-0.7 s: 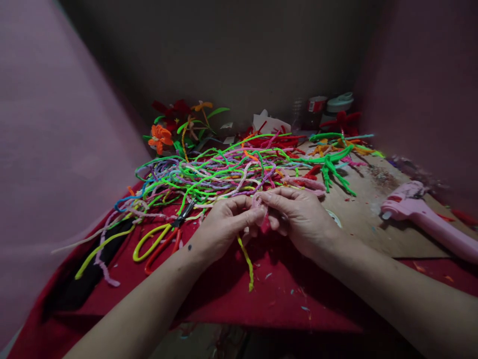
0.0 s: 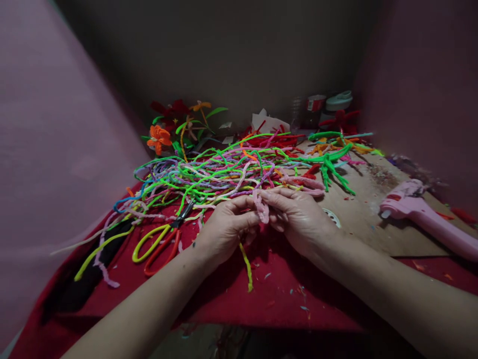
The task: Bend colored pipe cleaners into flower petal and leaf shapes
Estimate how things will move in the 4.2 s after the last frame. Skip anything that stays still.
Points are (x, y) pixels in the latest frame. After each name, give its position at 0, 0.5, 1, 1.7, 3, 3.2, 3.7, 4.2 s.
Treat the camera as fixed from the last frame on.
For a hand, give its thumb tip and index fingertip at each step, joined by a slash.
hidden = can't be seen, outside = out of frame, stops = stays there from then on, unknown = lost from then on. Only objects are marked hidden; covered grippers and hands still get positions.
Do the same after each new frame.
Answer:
pink pipe cleaner petal: (261, 206) (265, 203) (256, 194) (253, 195) (255, 201) (254, 205) stops
left hand: (267, 217)/(265, 214) (261, 211)/(265, 211) (251, 203)/(250, 213) (258, 213)/(256, 215) (260, 216)/(259, 216) (261, 216)/(259, 217) (262, 224)/(258, 227) (262, 216)/(261, 228)
right hand: (261, 191)/(260, 199) (267, 186)/(269, 199) (261, 200)/(260, 208) (259, 198)/(266, 198) (253, 202)/(258, 200) (252, 207)/(254, 199) (255, 212)/(253, 209) (254, 206)/(256, 213)

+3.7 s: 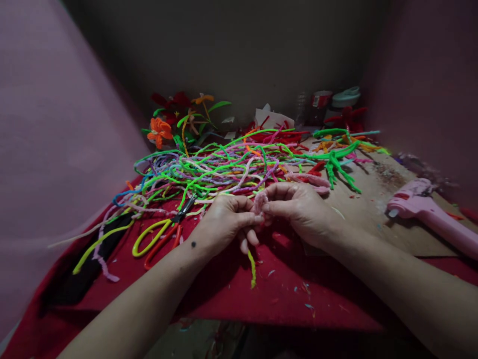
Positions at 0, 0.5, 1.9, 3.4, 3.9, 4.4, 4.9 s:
pink pipe cleaner petal: (260, 202) (262, 201) (264, 196) (259, 203) (262, 197) (266, 191) (263, 194)
left hand: (267, 220)/(262, 223) (267, 212)/(266, 224) (264, 208)/(260, 211) (265, 210)/(257, 220) (262, 213)/(258, 222) (263, 204)/(258, 211) (260, 205)/(256, 212)
right hand: (260, 207)/(258, 204) (259, 201)/(262, 209) (261, 207)/(266, 197) (262, 189)/(265, 201) (258, 198)/(260, 201) (265, 207)/(268, 196) (263, 191)/(262, 204)

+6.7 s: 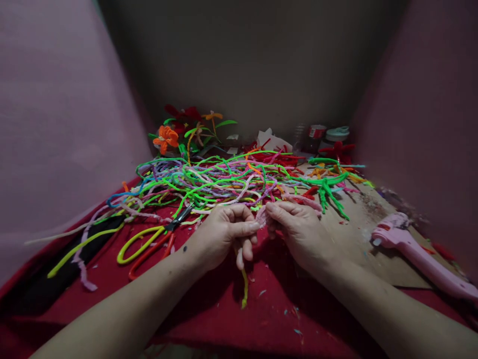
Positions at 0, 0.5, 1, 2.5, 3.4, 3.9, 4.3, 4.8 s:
pink pipe cleaner petal: (262, 215) (261, 213) (262, 215) (267, 208) (268, 213) (270, 218) stops
left hand: (261, 226)/(255, 232) (260, 221)/(254, 229) (260, 224)/(257, 231) (259, 219)/(256, 230) (258, 221)/(256, 229) (258, 237)/(258, 240) (255, 222)/(256, 235) (257, 227)/(252, 238)
right hand: (268, 205)/(267, 225) (266, 206)/(263, 221) (266, 207)/(263, 222) (260, 213)/(258, 221) (256, 221)/(257, 223) (254, 222)/(260, 233) (258, 220)/(261, 229) (259, 223)/(255, 230)

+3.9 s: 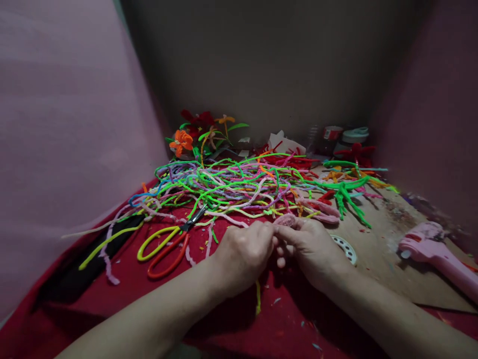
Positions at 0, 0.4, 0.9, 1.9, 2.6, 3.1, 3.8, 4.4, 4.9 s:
pink pipe cleaner petal: (286, 221) (288, 215) (289, 219) (280, 220) (276, 218) (279, 219) (275, 225) (321, 200) (314, 201)
left hand: (273, 240)/(273, 243) (270, 225)/(272, 238) (273, 230)/(268, 242) (270, 231)/(266, 241) (276, 224)/(266, 237) (281, 228)/(264, 245) (280, 235)/(264, 247) (324, 200)/(312, 205) (316, 191)/(311, 197)
right hand: (269, 226)/(275, 237) (274, 223)/(277, 233) (275, 227)/(271, 233) (276, 226)/(270, 228) (282, 211)/(279, 224) (287, 209)/(287, 233) (282, 218)/(273, 229) (261, 259)/(262, 269) (259, 254)/(261, 261)

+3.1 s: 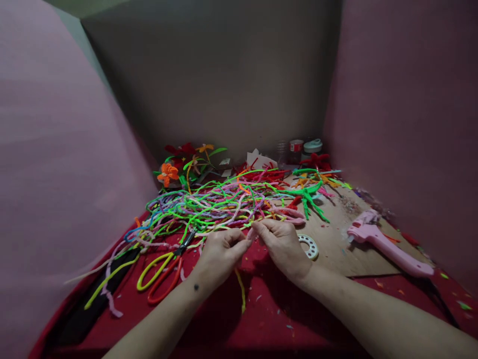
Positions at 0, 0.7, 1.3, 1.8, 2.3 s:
pink pipe cleaner petal: (252, 231) (251, 237) (288, 208) stops
left hand: (253, 239)/(240, 255) (253, 245)/(241, 256) (286, 209)/(280, 214) (283, 201)/(281, 206) (266, 213)/(267, 218)
right hand: (253, 223)/(256, 242) (253, 230)/(247, 240) (238, 267)/(241, 275) (237, 263)/(241, 269) (237, 268)/(242, 281)

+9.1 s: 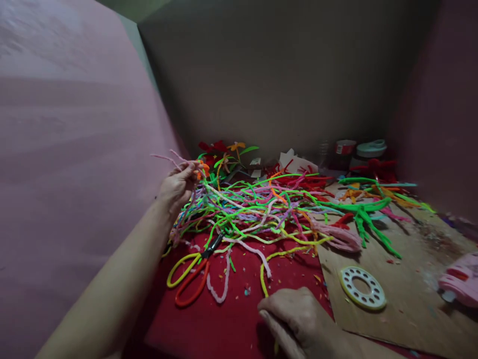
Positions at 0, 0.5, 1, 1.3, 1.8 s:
pair of long pink pipe cleaners: (196, 172) (173, 133) (215, 186) (237, 252) (231, 275)
left hand: (202, 166)/(201, 171) (152, 113)/(152, 107) (189, 142)/(198, 134) (217, 180)/(221, 185) (189, 206)/(193, 217)
right hand: (268, 314)/(263, 326) (267, 314)/(263, 325) (275, 260)/(267, 239) (241, 268)/(232, 283) (259, 295)/(259, 315)

